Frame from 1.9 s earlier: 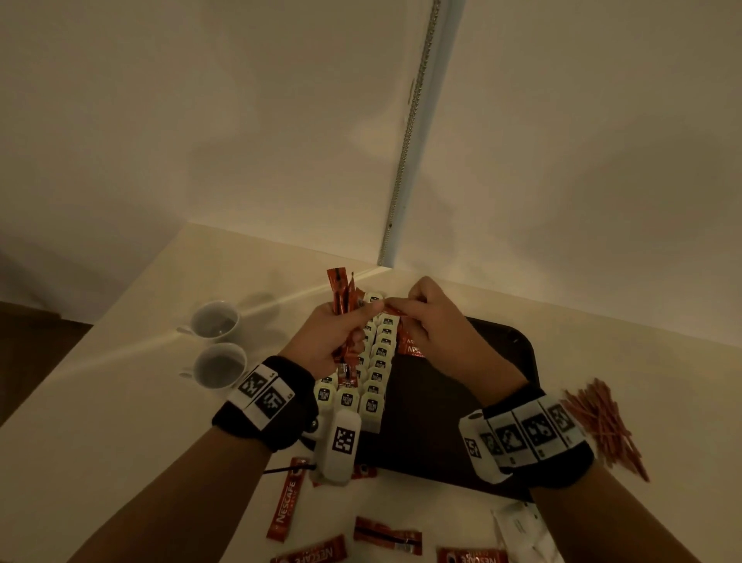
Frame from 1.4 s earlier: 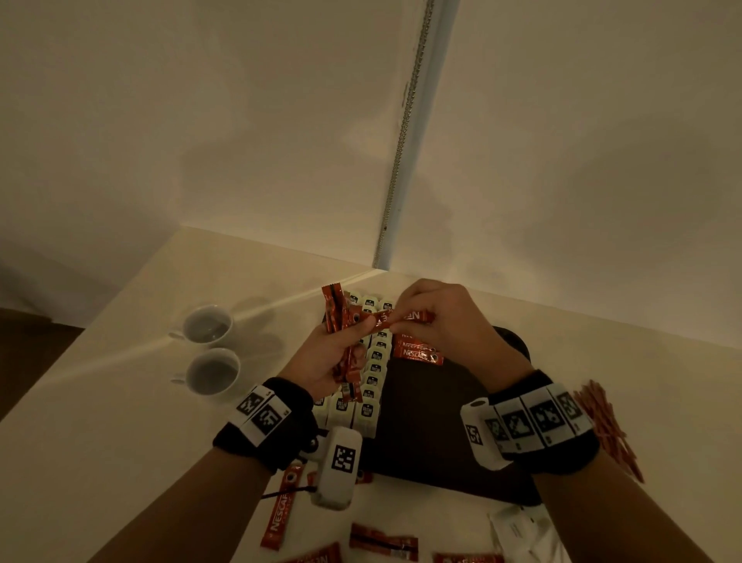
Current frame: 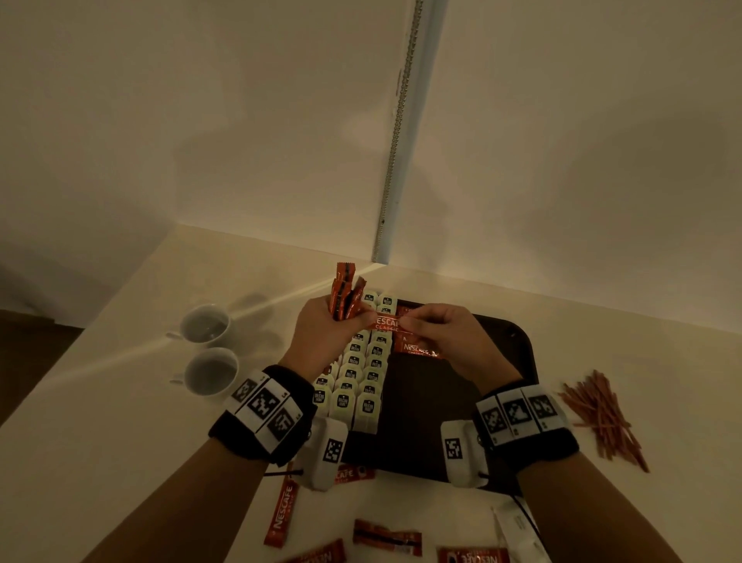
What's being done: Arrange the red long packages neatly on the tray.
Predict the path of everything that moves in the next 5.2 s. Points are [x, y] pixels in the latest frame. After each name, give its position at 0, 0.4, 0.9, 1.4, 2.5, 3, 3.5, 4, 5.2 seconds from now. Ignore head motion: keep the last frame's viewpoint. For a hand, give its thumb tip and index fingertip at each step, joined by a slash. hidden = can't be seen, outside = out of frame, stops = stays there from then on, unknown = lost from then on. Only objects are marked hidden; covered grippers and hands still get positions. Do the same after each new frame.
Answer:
bunch of red Nescafe sachets: [344, 297] [307, 307] [293, 312] [294, 314] [319, 297] [325, 312] [324, 290] [318, 294] [286, 318]
red Nescafe sachet: [392, 323] [421, 328] [417, 355] stops
red Nescafe sachet: hidden hidden hidden hidden [381, 314] [379, 305] [386, 306] [381, 305] [416, 362]
left hand: [377, 314]/[374, 310] [342, 309]/[342, 312] [325, 313]/[325, 312] [326, 313]/[326, 314] [357, 304]/[341, 307] [362, 322]/[347, 320] [368, 305]/[351, 308] [360, 306]/[343, 307] [319, 312]/[310, 327]
right hand: [406, 322]/[401, 319] [446, 332]/[439, 324] [444, 357]/[441, 349] [443, 353]/[444, 346] [384, 324]/[389, 310] [383, 311]/[381, 275] [380, 309]/[388, 284] [398, 299]/[393, 295] [443, 362]/[441, 354]

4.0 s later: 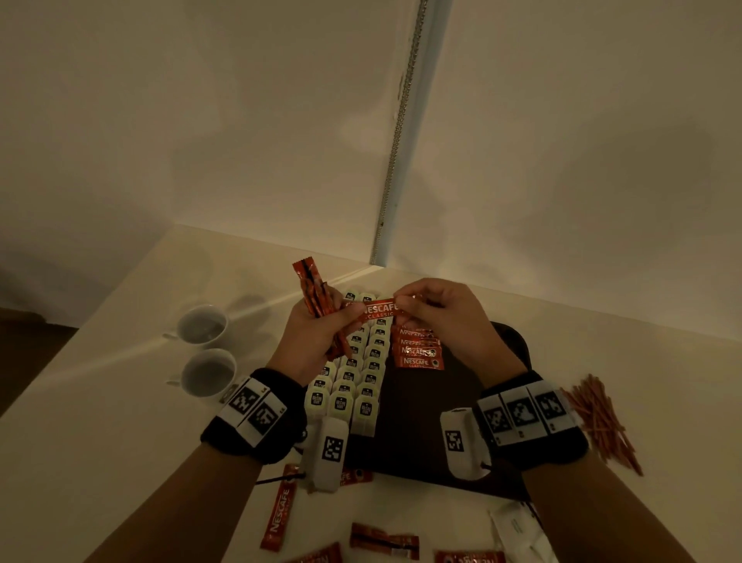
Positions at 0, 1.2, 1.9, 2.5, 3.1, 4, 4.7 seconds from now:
bunch of red Nescafe sachets: [319, 297] [286, 321] [285, 325] [311, 336] [337, 316] [329, 321] [299, 320]
red Nescafe sachet: [383, 309] [413, 366] stops
red Nescafe sachet: hidden hidden hidden hidden [360, 334] [379, 326] [411, 339]
left hand: [361, 310]/[344, 311] [319, 315]/[310, 330] [317, 317]/[307, 333] [324, 318]/[331, 331] [354, 304]/[366, 305] [364, 326]/[368, 322] [332, 314]/[330, 328]
right hand: [398, 303]/[394, 298] [441, 366]/[439, 358] [444, 372]/[448, 364] [440, 365]/[443, 356] [372, 336]/[376, 325] [393, 313]/[395, 314] [440, 342]/[433, 335]

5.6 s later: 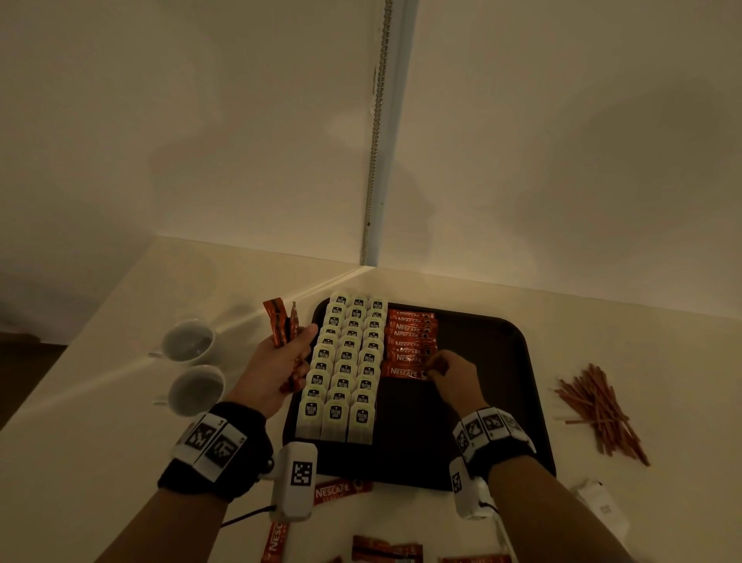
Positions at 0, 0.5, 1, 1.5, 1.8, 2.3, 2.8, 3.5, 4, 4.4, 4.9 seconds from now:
bunch of red Nescafe sachets: [284, 332] [308, 342] [318, 321] [309, 312] [311, 313] [288, 323] [290, 333] [311, 344] [336, 331] [297, 322] [309, 316]
red Nescafe sachet: hidden hidden [351, 325] [365, 328] [360, 334] [404, 342] [406, 381] [406, 384] stops
red Nescafe sachet: hidden hidden hidden hidden hidden hidden hidden hidden [352, 340] [346, 335] [368, 339]
left hand: [316, 328]/[307, 341] [322, 332]/[327, 332] [352, 336]/[345, 333] [345, 325]/[340, 321] [343, 323]/[340, 324] [318, 317]/[315, 334] [305, 319]/[314, 340] [321, 337]/[332, 337] [355, 344]/[354, 345] [318, 317]/[326, 323] [348, 338]/[348, 327]
right hand: [431, 371]/[429, 364] [432, 373]/[436, 365] [383, 309]/[366, 301] [368, 327]/[364, 316] [378, 329]/[370, 322] [430, 344]/[423, 339] [433, 383]/[428, 375] [429, 383]/[431, 375] [359, 325]/[364, 320] [375, 336]/[376, 330] [353, 348]/[351, 325]

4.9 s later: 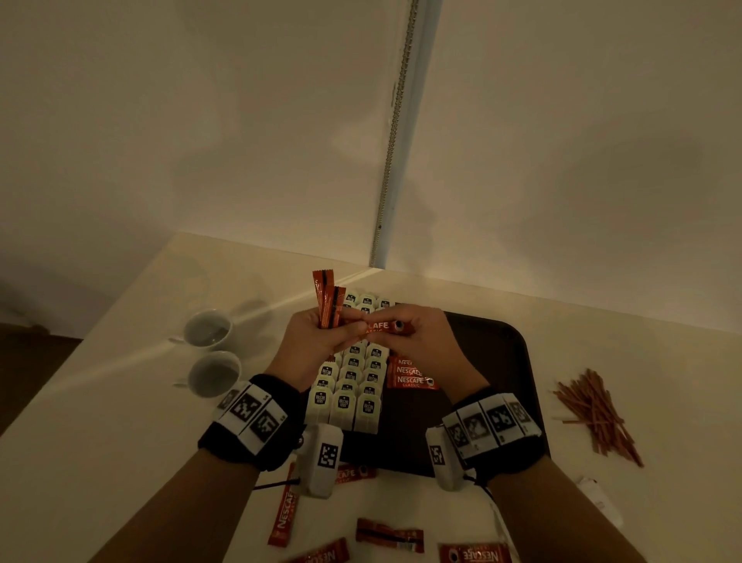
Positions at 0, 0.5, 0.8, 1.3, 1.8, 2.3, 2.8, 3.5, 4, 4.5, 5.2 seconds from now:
bunch of red Nescafe sachets: [328, 304] [332, 303] [329, 307] [298, 312] [300, 310] [300, 312] [329, 323] hidden hidden hidden hidden
red Nescafe sachet: [383, 326] [377, 325] [376, 327] [416, 375] [410, 386] [411, 384] [412, 385] [414, 391] stops
red Nescafe sachet: hidden hidden hidden hidden hidden hidden [344, 327] [360, 335] [372, 322] [368, 325] [383, 334]
red Nescafe sachet: hidden hidden hidden hidden hidden hidden hidden [323, 305] [309, 296] [346, 292] [326, 299]
left hand: [363, 326]/[364, 316] [366, 326]/[363, 315] [360, 327]/[359, 316] [323, 315]/[323, 325] [320, 319]/[322, 324] [321, 323]/[322, 326] [337, 325]/[347, 325] [351, 317]/[357, 321] [361, 317]/[361, 305] [362, 317]/[363, 309] [341, 311]/[357, 320]
right hand: [368, 335]/[366, 314] [390, 318]/[387, 313] [401, 323]/[395, 314] [444, 372]/[439, 367] [435, 388]/[434, 380] [438, 385]/[437, 378] [439, 383]/[444, 377] [382, 321]/[383, 318] [382, 323]/[384, 315] [377, 328]/[372, 319] [416, 334]/[405, 327]

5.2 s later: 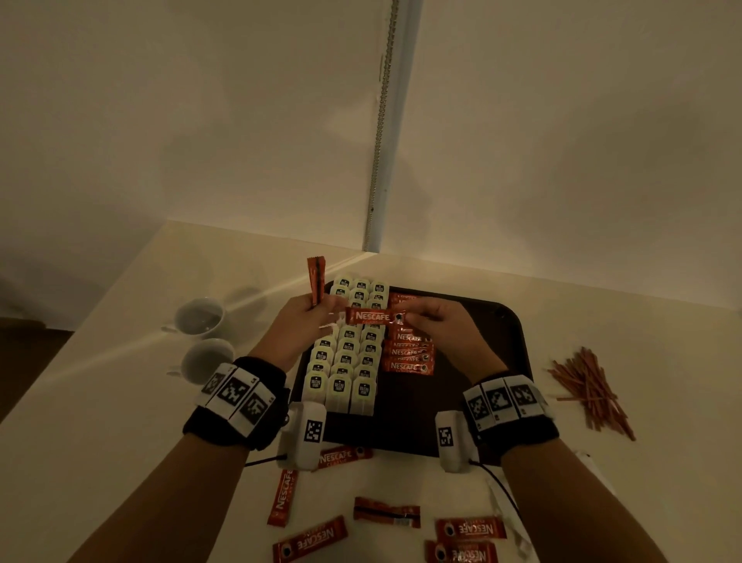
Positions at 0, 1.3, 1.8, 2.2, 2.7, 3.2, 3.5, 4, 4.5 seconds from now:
red Nescafe sachet: [376, 316] [405, 375] stops
red Nescafe sachet: [317, 282] [338, 319] [360, 311] [366, 305] [373, 299] [409, 340] [405, 393] [403, 382] [402, 389]
left hand: [332, 294]/[349, 302] [325, 332]/[323, 317] [362, 321]/[361, 302] [360, 307]/[365, 294] [358, 297]/[362, 286] [336, 340]/[341, 326] [255, 406]/[267, 397] [197, 454]/[212, 445] [210, 450]/[225, 444]
right hand: [409, 315]/[397, 308] [432, 371]/[435, 364] [370, 306]/[371, 301] [375, 303]/[374, 295] [393, 296]/[385, 286] [434, 350]/[424, 347] [431, 392]/[427, 385] [428, 381]/[427, 374] [424, 377]/[433, 371]

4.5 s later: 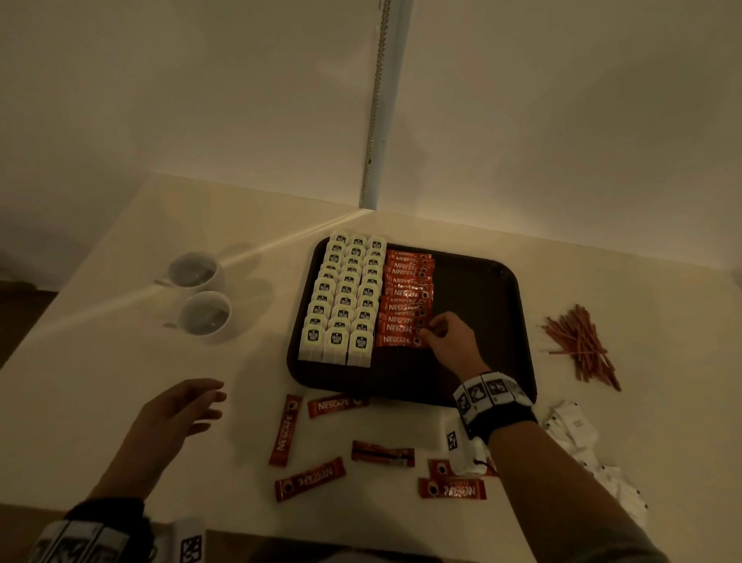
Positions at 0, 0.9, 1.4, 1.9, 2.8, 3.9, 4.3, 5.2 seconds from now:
red Nescafe sachet: [310, 478] [328, 468] hidden hidden hidden hidden hidden hidden
red sachet with dark stripe: [383, 454] [383, 454] [367, 445] hidden hidden hidden hidden hidden
red Nescafe sachet: [452, 489] [439, 465] hidden hidden hidden hidden hidden hidden
handful of red Nescafe sachets: hidden hidden hidden [355, 401] [354, 341] [352, 268] [365, 256] [327, 259]
small bunch of red sachets: hidden hidden hidden [402, 403] [426, 323] hidden hidden hidden
red Nescafe sachet: hidden hidden hidden hidden hidden [405, 265] [411, 271] [410, 279]
left hand: [211, 393]/[225, 387] [326, 477]/[328, 459] [304, 423]/[288, 402] [360, 422]/[353, 390] [357, 356]/[361, 344] [378, 257]/[380, 256] [388, 260]/[383, 255] [348, 252]/[353, 254]
right hand: [421, 329]/[430, 323] [434, 462]/[433, 452] [368, 455]/[369, 429] [380, 405]/[379, 393] [404, 300]/[399, 308] [429, 249]/[420, 252] [405, 271]/[403, 259] [442, 290]/[434, 280]

